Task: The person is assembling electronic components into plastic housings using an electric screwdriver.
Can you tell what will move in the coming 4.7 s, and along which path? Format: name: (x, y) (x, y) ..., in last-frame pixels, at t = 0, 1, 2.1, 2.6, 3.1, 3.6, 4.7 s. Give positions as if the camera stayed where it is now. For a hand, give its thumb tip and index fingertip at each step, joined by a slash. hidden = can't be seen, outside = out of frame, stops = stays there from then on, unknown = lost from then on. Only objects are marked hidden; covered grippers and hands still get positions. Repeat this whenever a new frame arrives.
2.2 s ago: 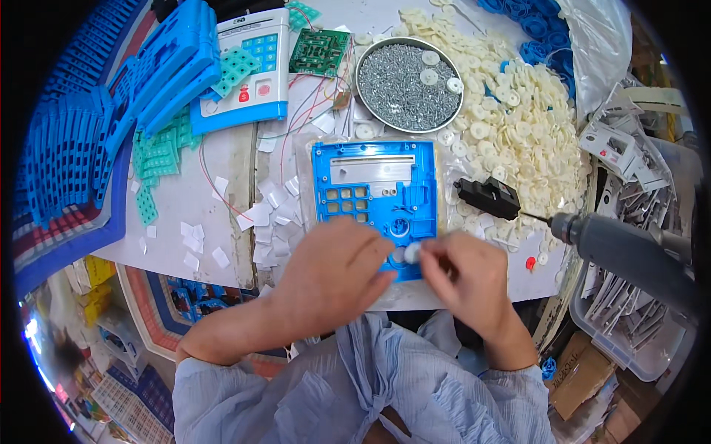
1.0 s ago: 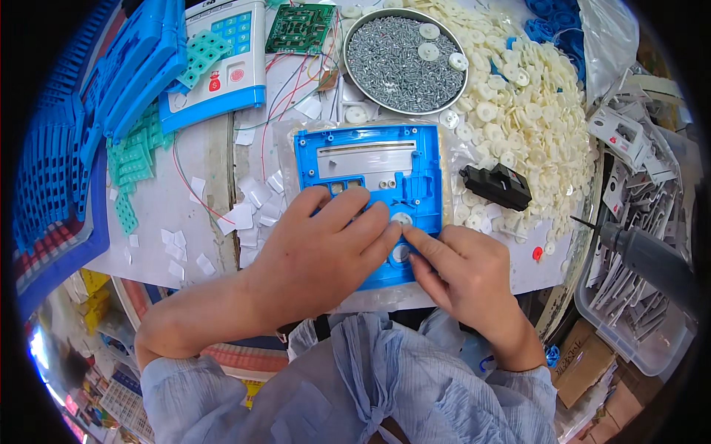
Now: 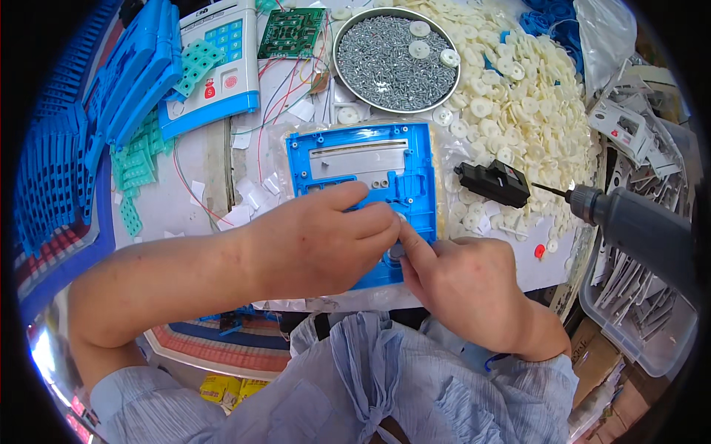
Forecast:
gray electric screwdriver: (642, 230) (642, 230) (616, 242) (623, 293) (593, 327) (583, 305) (550, 308)
small metal screw: hidden hidden hidden hidden (421, 258) (399, 254) hidden
left hand: (346, 258)/(366, 238) (367, 263)/(395, 230) (426, 69)/(414, 61) (431, 190)/(432, 180) (410, 262)/(418, 252) (385, 293)/(392, 243) (356, 281)/(385, 243)

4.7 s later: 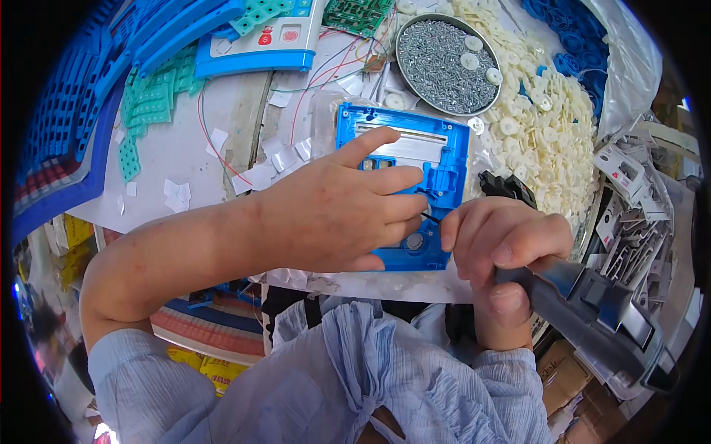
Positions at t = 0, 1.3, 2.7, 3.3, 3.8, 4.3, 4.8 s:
gray electric screwdriver: (567, 302) (653, 223) hidden (683, 280) stops
green rubber keypad: hidden (138, 107) (415, 238) (386, 226) (380, 254) (377, 265) (396, 228)
left hand: (367, 266)/(404, 232) (163, 115)/(148, 112) (395, 254)/(382, 232) (349, 239)/(361, 215) (342, 246)/(368, 236) (347, 263)/(371, 252) (314, 242)/(316, 226)
right hand: (479, 310)/(500, 261) (643, 210)/(662, 182) (441, 216)/(445, 188) (433, 241)/(452, 196) (399, 270)/(407, 232) (398, 288)/(394, 277) (407, 227)/(409, 202)

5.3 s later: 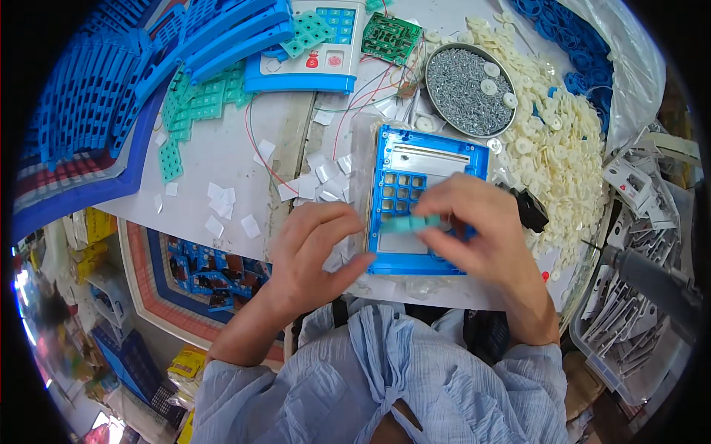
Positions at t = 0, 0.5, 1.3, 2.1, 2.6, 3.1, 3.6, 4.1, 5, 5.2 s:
gray electric screwdriver: (658, 284) (658, 284) (658, 284) (658, 284) (658, 284) (658, 284) (658, 284) (647, 276) (641, 274) (640, 275)
green rubber keypad: (411, 223) (406, 268) (405, 202) (402, 200) stops
left hand: (363, 248)/(366, 228) (371, 256)/(396, 242) (356, 256)/(365, 229) (381, 255)/(390, 208) (366, 264)/(389, 203) (351, 271)/(375, 222) (384, 261)/(411, 203) (361, 278)/(401, 199) (367, 237)/(385, 174) (366, 234)/(385, 171)
right hand: (423, 234)/(422, 213) (423, 283)/(431, 273) (410, 197)/(407, 176) (410, 279)/(410, 208) (412, 290)/(411, 205) (417, 301)/(414, 220) (649, 377)/(677, 342) (649, 295)/(674, 225) (640, 299)/(664, 251) (637, 300)/(661, 251)

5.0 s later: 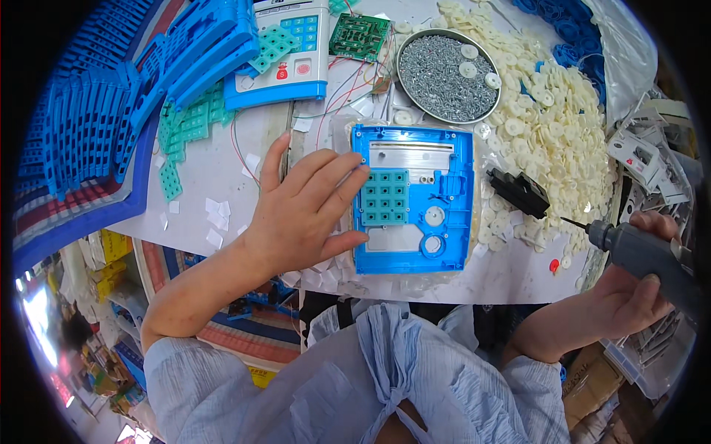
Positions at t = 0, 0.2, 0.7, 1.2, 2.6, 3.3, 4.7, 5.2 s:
gray electric screwdriver: (650, 258) (650, 259) (655, 270) (655, 270) (674, 258) hidden hidden hidden
green and brown circuit board with wires: (359, 38) (359, 38) (359, 38) (359, 38) (359, 38) (383, 7) (275, 183) (257, 194)
left hand: (358, 238)/(366, 174) (357, 235)/(366, 171) (350, 257)/(356, 220) (355, 260)/(361, 229) (442, 110)/(435, 96) outside (242, 210)/(255, 168) (225, 216)/(237, 180)
right hand: (652, 286)/(676, 229) (648, 287)/(673, 228) (549, 356)/(579, 325) (418, 270)/(419, 229) (644, 230)/(668, 169) (647, 225)/(677, 214) (373, 155)/(357, 144) (384, 183)/(358, 163)

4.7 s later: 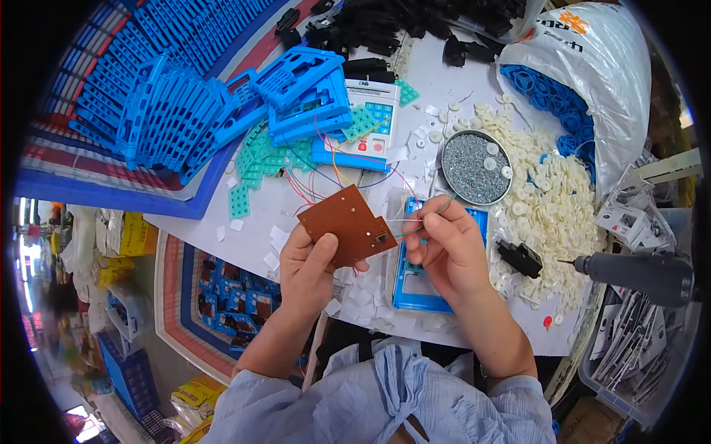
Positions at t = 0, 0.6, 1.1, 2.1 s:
green and brown circuit board with wires: (347, 226) (328, 232) (332, 241) (411, 332)
white paper square: (397, 154) (397, 154) (440, 223) hidden
left hand: (326, 237)/(339, 211) (307, 240)/(319, 216) (312, 250)/(326, 227) (387, 329)/(396, 323)
right hand: (427, 217)/(417, 209) (432, 235)/(416, 221) (426, 230)/(419, 223) (537, 384)/(545, 330)

